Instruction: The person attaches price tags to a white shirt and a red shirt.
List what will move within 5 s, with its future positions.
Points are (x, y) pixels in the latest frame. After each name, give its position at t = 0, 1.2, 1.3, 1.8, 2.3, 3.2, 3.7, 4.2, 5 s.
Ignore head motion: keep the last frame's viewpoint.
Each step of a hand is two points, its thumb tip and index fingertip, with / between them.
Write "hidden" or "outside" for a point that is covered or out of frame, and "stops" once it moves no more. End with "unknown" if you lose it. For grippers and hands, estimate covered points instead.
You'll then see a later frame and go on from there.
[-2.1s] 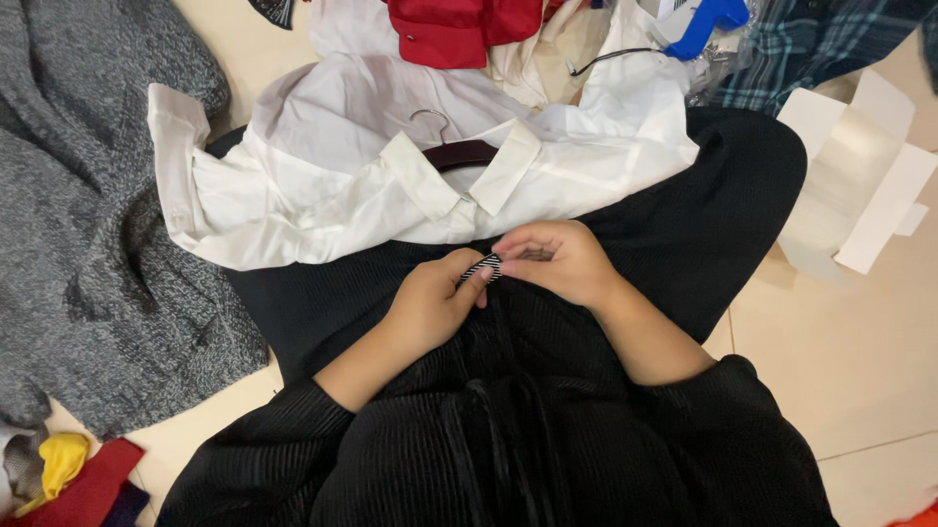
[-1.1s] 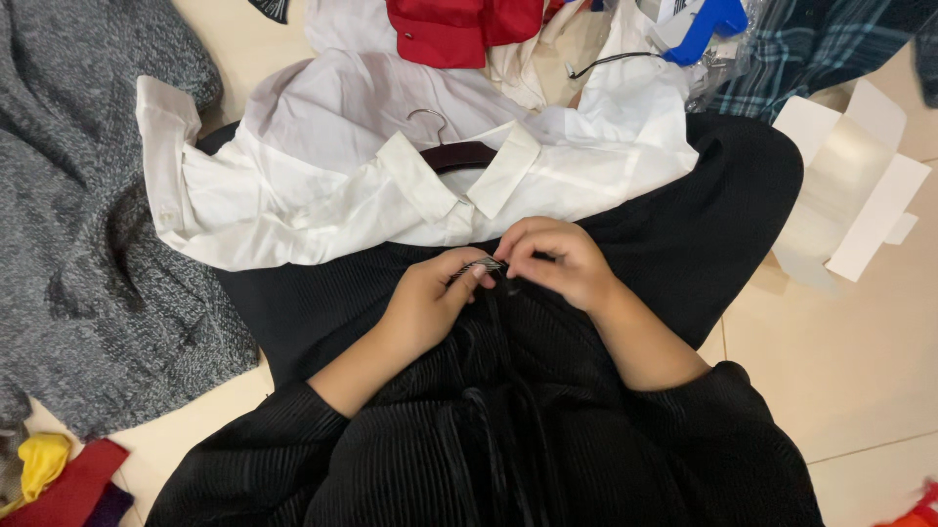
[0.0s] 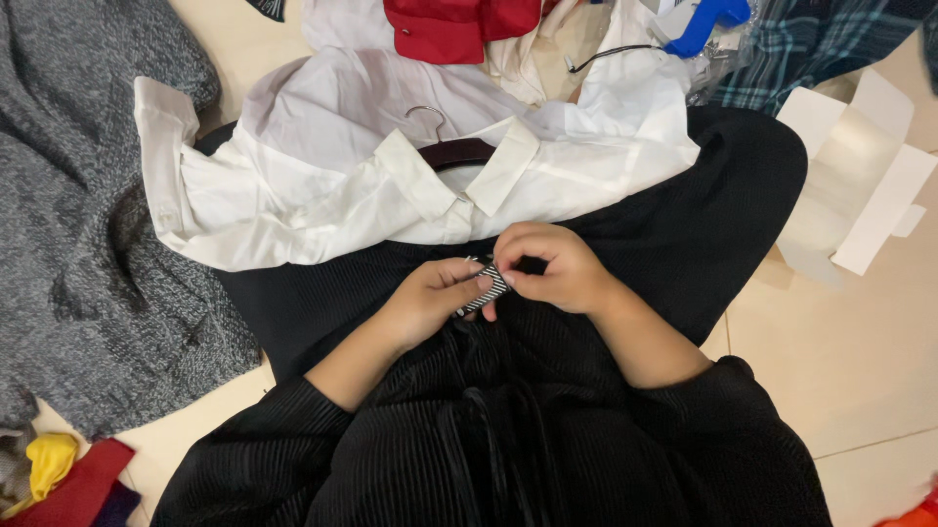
black-and-white striped price tag: (485, 290) (469, 258) (471, 258) (466, 255) (477, 259) (470, 255) (472, 263) (475, 256) (479, 260)
left hand: (495, 281)/(504, 288) (475, 257)/(481, 268) (477, 258)/(481, 269) (476, 258)/(489, 253) (473, 259)/(489, 256) (462, 258)/(469, 251) (473, 261)/(491, 261) (466, 266)/(490, 258) (475, 279)/(479, 270)
right hand: (498, 275)/(498, 274) (487, 270)/(484, 256) (485, 261)/(487, 253) (479, 261)/(473, 255) (467, 279)/(491, 245) (523, 250)/(518, 248) (469, 295)/(468, 250) (474, 276)/(471, 267) (512, 282)/(499, 271)

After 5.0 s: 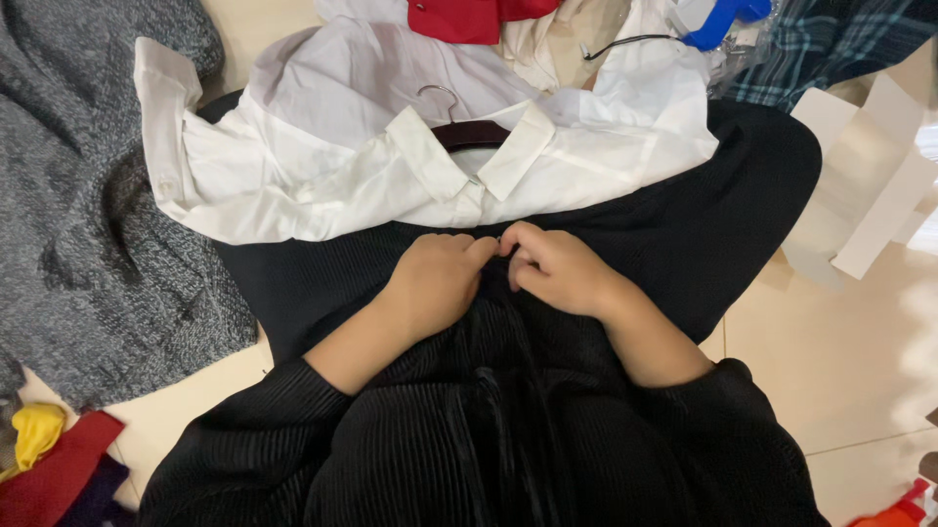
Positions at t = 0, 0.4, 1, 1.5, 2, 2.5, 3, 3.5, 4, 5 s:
black-and-white striped price tag: (487, 245) (488, 247) hidden hidden (403, 209) (474, 267) (477, 282) (429, 212) (425, 210) (466, 220)
blue tagging gun: (723, 18) (723, 18) (723, 18) (723, 18) (723, 18) (723, 18) (723, 18) outside outside (569, 218)
left hand: (481, 264)/(485, 255) (483, 270)/(479, 265) (427, 268)/(417, 275) (422, 269)/(432, 258) (417, 234)/(420, 171) (479, 259)/(491, 218) (490, 277)/(502, 265) (426, 182)/(428, 189) (429, 181)/(436, 200) (469, 227)/(479, 222)
right hand: (518, 269)/(506, 257) (515, 270)/(527, 280) (608, 253)/(612, 269) (530, 280)/(527, 279) (565, 252)/(556, 238) (499, 255)/(484, 244) (504, 251)/(498, 246) (752, 1)/(755, 12) (684, 2)/(714, 22) (536, 263)/(557, 241)

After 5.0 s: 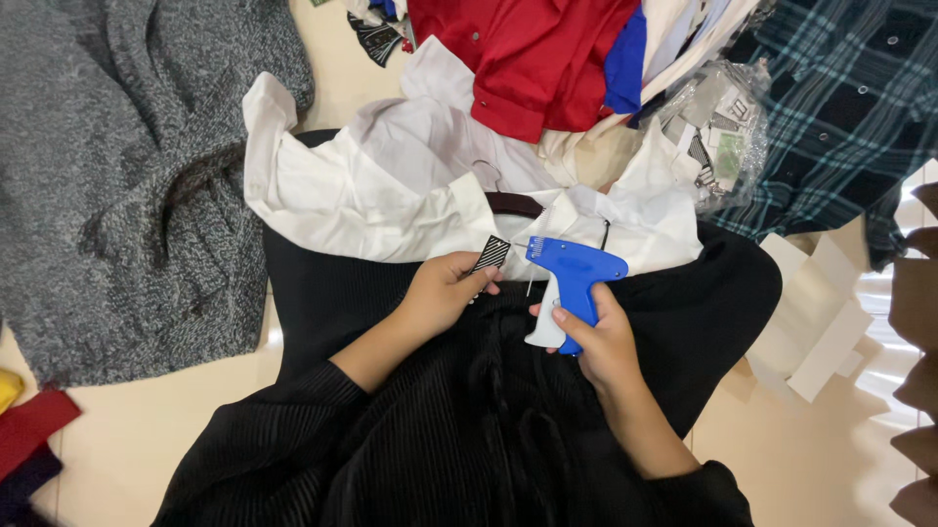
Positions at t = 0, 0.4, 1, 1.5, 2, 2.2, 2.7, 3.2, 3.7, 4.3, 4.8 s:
black-and-white striped price tag: (490, 263) (517, 282) (540, 286) (538, 281) (534, 277) (529, 280) (517, 278) (468, 265) (475, 260) (465, 268) (464, 269)
blue tagging gun: (575, 281) (572, 315) (591, 317) (591, 305) (586, 300) (581, 303) (574, 298) (530, 269) (535, 266) (525, 269) (524, 270)
left hand: (492, 269)/(499, 269) (516, 299)/(520, 299) (539, 300)/(523, 320) (473, 243)/(453, 237) (435, 231)/(428, 216) (444, 237)/(434, 224) (427, 207)/(429, 206) (440, 242)/(430, 197) (434, 236)/(430, 195) (442, 235)/(438, 194) (444, 238)/(440, 198)
right hand: (546, 308)/(565, 295) (547, 340)/(542, 301) (605, 327)/(552, 296) (595, 310)/(558, 273) (585, 310)/(552, 265) (577, 315)/(545, 275) (570, 311)/(535, 273) (531, 264)/(483, 246) (539, 263)/(491, 247) (526, 270)/(478, 250) (524, 272)/(475, 254)

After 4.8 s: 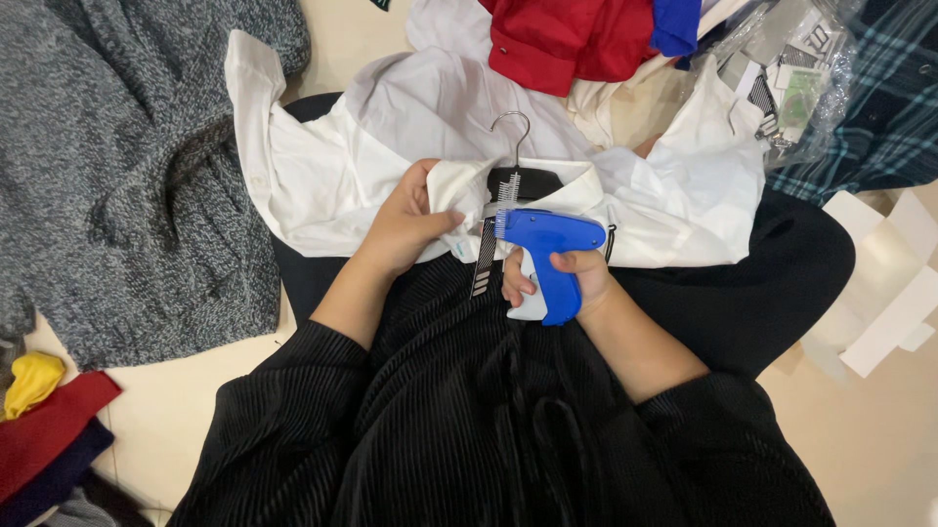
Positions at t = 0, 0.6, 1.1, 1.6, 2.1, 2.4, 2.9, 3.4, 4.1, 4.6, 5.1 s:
white shirt on a hanger: (491, 183) (493, 183) (494, 183) (495, 184) (492, 185) (488, 185) (491, 184) (491, 184) (483, 187) (487, 183) (497, 94)
blue tagging gun: (553, 253) (549, 255) (547, 253) (545, 254) (542, 256) (535, 251) (538, 255) (540, 254) (801, 307) (784, 296) (781, 304)
left hand: (462, 221)/(456, 175) (478, 236)/(470, 176) (471, 233)/(468, 176) (476, 232)/(477, 178) (470, 230)/(466, 169) (469, 228)/(459, 170) (483, 237)/(472, 173) (483, 231)/(466, 171) (490, 235)/(469, 186) (437, 232)/(418, 207) (361, 157)/(346, 119)
right hand: (553, 261)/(497, 240) (557, 259)/(499, 252) (557, 253)/(493, 250) (555, 250)/(490, 247) (551, 254)/(486, 247) (538, 253)/(496, 257) (524, 249)/(506, 269) (520, 248)/(507, 268) (784, 299)/(808, 298) (772, 291)/(797, 338) (794, 294)/(871, 301)

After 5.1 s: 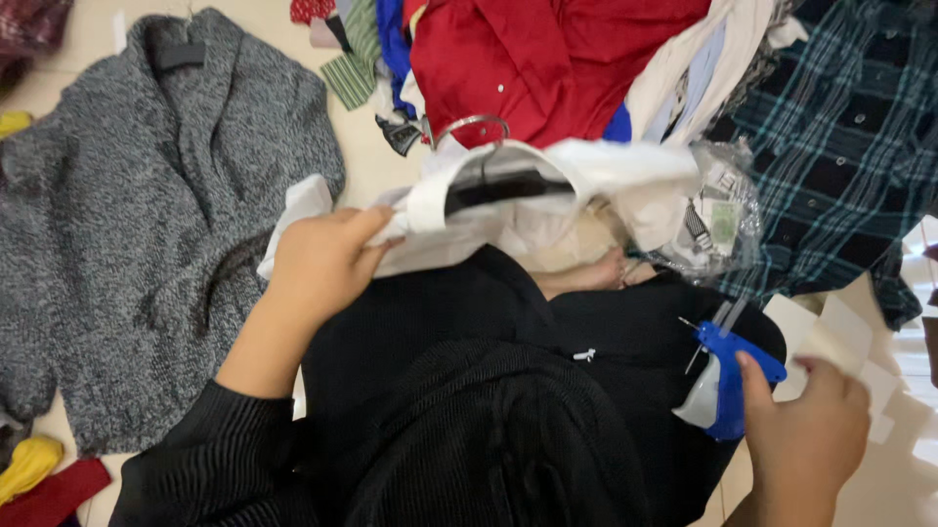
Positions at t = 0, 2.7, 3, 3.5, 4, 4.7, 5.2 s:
white shirt on a hanger: (491, 205) (127, 241) (152, 227) (174, 186) stops
red shirt on a hanger: (535, 59) (535, 59) (535, 59) (561, 48) (541, 23) (514, 257) (509, 258)
left hand: (393, 247)/(385, 221) (140, 377)/(109, 366) (231, 338)/(207, 321) (236, 295)/(232, 282) (383, 224)/(391, 210) (452, 350)/(440, 351) (475, 159)/(466, 127)
right hand: (733, 358)/(793, 363) (310, 35)/(324, 26) (450, 159)/(459, 134) (552, 110)/(596, 87) (565, 123)/(562, 137) (498, 376)/(501, 377) (490, 347)/(505, 346)

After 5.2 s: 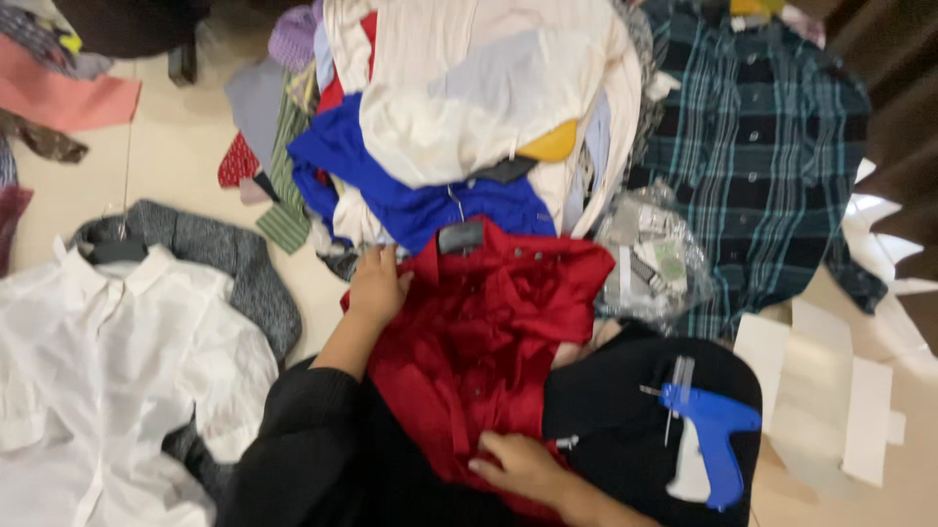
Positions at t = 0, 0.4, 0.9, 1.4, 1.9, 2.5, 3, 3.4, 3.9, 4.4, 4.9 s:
red shirt on a hanger: (476, 351) (464, 310) (486, 390) (482, 429) (486, 430) (484, 422) (483, 418) (483, 417) (484, 416) (477, 419) (475, 414)
left hand: (412, 276)/(395, 249) (385, 240)/(371, 246) (402, 372)/(389, 349) (421, 466)/(397, 438) (459, 424)/(458, 418) (469, 456)/(463, 457) (465, 448)/(458, 449) (461, 433)/(456, 428) (468, 437)/(462, 425) (465, 440)/(459, 439) (454, 437)/(450, 439)
right hand: (472, 465)/(488, 457) (478, 451)/(496, 448) (484, 444)/(485, 430) (522, 461)/(526, 441) (513, 469)/(520, 453) (484, 472)/(470, 445) (489, 461)/(482, 444) (490, 460)/(482, 446) (491, 460)/(483, 444) (482, 440)/(473, 430) (474, 428)/(477, 425)

